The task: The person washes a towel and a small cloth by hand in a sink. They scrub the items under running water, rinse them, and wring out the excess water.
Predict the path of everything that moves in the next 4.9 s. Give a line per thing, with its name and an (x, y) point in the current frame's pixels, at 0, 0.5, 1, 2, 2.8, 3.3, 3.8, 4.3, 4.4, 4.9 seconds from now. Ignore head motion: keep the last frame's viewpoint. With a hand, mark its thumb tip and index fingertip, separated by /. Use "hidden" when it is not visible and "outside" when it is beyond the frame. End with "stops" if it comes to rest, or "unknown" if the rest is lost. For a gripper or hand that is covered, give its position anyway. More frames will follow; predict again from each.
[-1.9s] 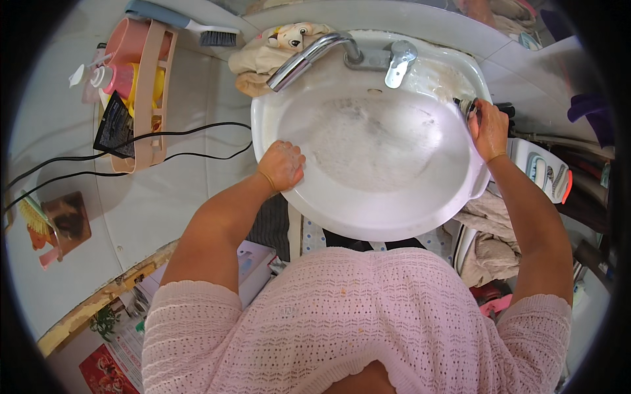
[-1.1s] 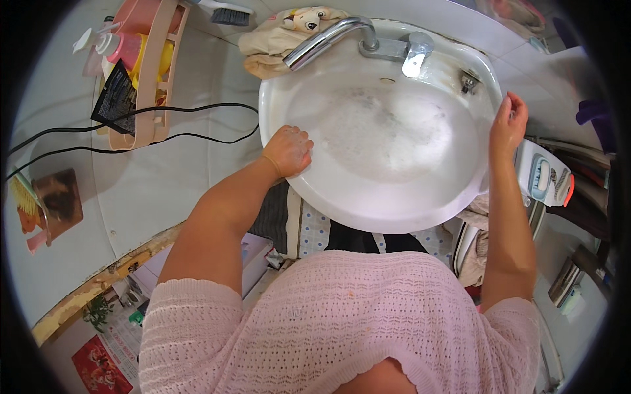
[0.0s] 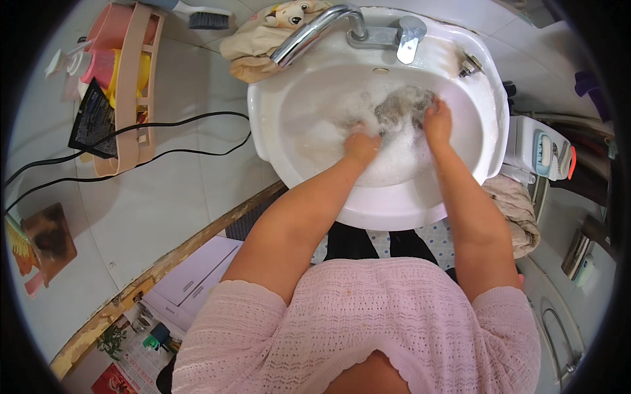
left hand: (372, 131)/(363, 125) (346, 101)/(341, 94) (358, 132)/(357, 123) (321, 173)/(328, 157) (317, 173)/(321, 162) (288, 113)/(271, 93) (307, 139)/(301, 122) (380, 178)/(387, 163) (335, 141)/(334, 129) (356, 126)/(367, 118)
right hand: (425, 108)/(432, 97) (428, 105)/(430, 98) (393, 109)/(397, 103) (380, 114)/(384, 117) (383, 85)/(395, 62) (302, 80)/(299, 71) (329, 190)/(320, 173) (469, 173)/(466, 163) stops

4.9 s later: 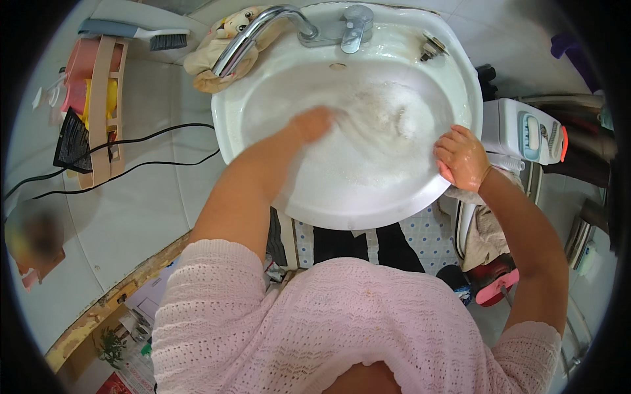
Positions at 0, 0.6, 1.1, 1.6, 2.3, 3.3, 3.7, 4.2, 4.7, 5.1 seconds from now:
curved chrome faucet spout: (253, 33) (253, 33) (253, 33) (253, 33) (253, 33) (253, 33) (253, 33) (253, 33) (253, 33) (276, 24)
chrome faucet lever: (355, 31) (355, 31) (355, 31) (355, 31) (363, 23) (368, 24) stops
left hand: (330, 126)/(342, 117) (370, 145)/(375, 135) (344, 106)/(346, 94) (309, 164)/(305, 155) (292, 168)/(287, 169) (294, 167)/(287, 167) (310, 85)/(315, 90) (413, 167)/(422, 154) (344, 138)/(348, 115) (278, 46)/(263, 57)
right hand: (443, 163)/(441, 155) (449, 164)/(445, 157) (449, 163)/(445, 155) (448, 160)/(446, 155) (370, 29)/(360, 36) (247, 76)/(250, 86) (352, 91)/(346, 106) (434, 172)/(431, 167) (430, 170)/(428, 168) (430, 168)/(429, 167)

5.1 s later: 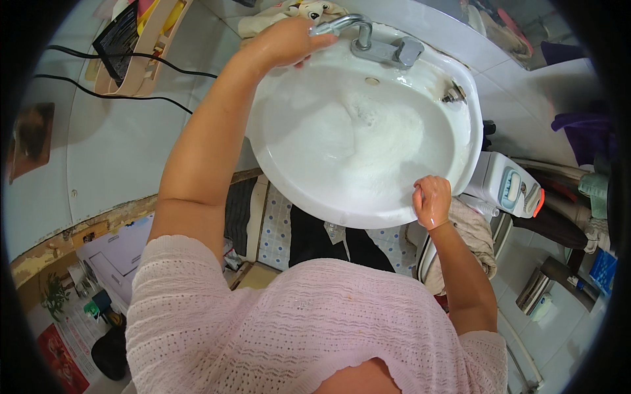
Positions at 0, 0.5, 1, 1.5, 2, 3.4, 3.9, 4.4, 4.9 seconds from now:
curved chrome faucet spout: (337, 24) (371, 44) (369, 54) stops
left hand: (332, 43)/(311, 47) (388, 67)/(379, 79) (340, 92)/(347, 98) (397, 104)/(399, 112) (287, 140)/(292, 135) (283, 152)/(280, 148) stops
right hand: (419, 189)/(419, 188) (419, 188)/(420, 187) (363, 89)/(351, 94) (405, 95)/(402, 94) (407, 92)/(399, 64) (412, 59)/(403, 67) (405, 61)/(396, 70) (394, 73)/(383, 83) (397, 70)/(389, 80)

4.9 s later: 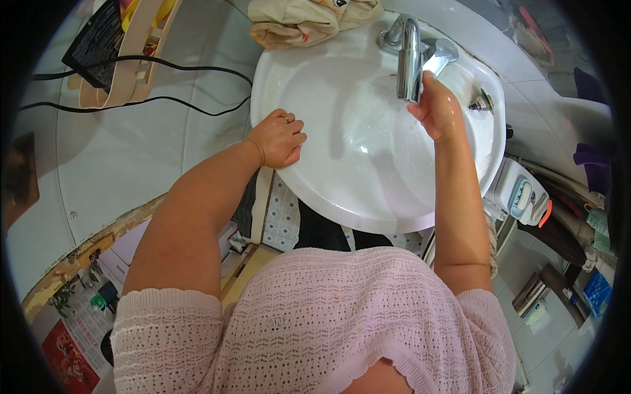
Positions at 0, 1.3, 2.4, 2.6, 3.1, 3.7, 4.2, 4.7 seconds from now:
curved chrome faucet spout: (409, 59) (409, 59) (409, 59) (408, 59) (364, 41) stops
right hand: (428, 71)/(418, 80) (363, 104)/(362, 107) (431, 38)/(412, 38) (410, 25)/(395, 38) (383, 11)/(370, 19) (432, 67)/(409, 68) (434, 78)/(422, 81) (437, 69)/(425, 69)

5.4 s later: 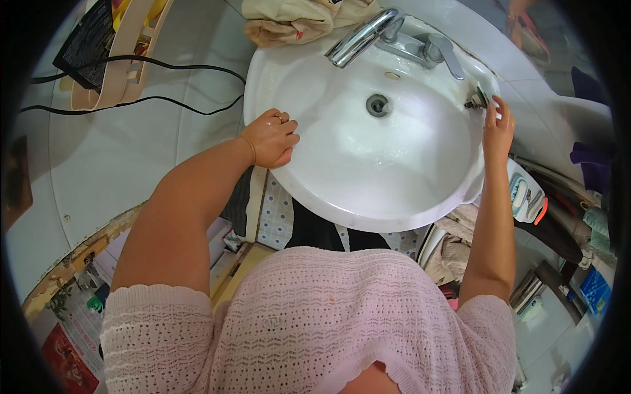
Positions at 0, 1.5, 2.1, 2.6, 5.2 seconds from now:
metal drain stopper: (477, 98) (374, 104) stops
large beige towel: (452, 244) (452, 244) (452, 244) (452, 244) (548, 320)
left hand: (284, 150)/(287, 143) (285, 150)/(287, 145) (285, 151)/(287, 144) (284, 150)/(286, 143) (433, 225)/(439, 211)
right hand: (485, 103)/(489, 97) (380, 107)/(381, 99) (386, 123)/(381, 107) (360, 155)/(359, 132) unknown

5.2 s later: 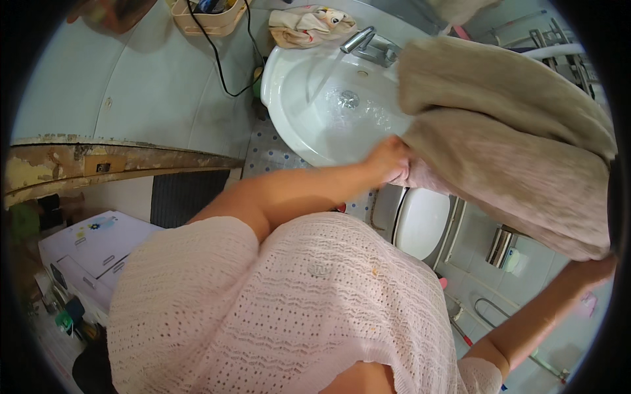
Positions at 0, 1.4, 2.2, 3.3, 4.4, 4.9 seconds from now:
large beige towel: (508, 143) (364, 135) (360, 138) (356, 127) (345, 158) (358, 139)
left hand: (412, 150)/(412, 147) (328, 116)/(314, 99) (318, 115)/(305, 118) (320, 93)/(316, 84) (342, 122)/(325, 116) (364, 143)/(343, 122)

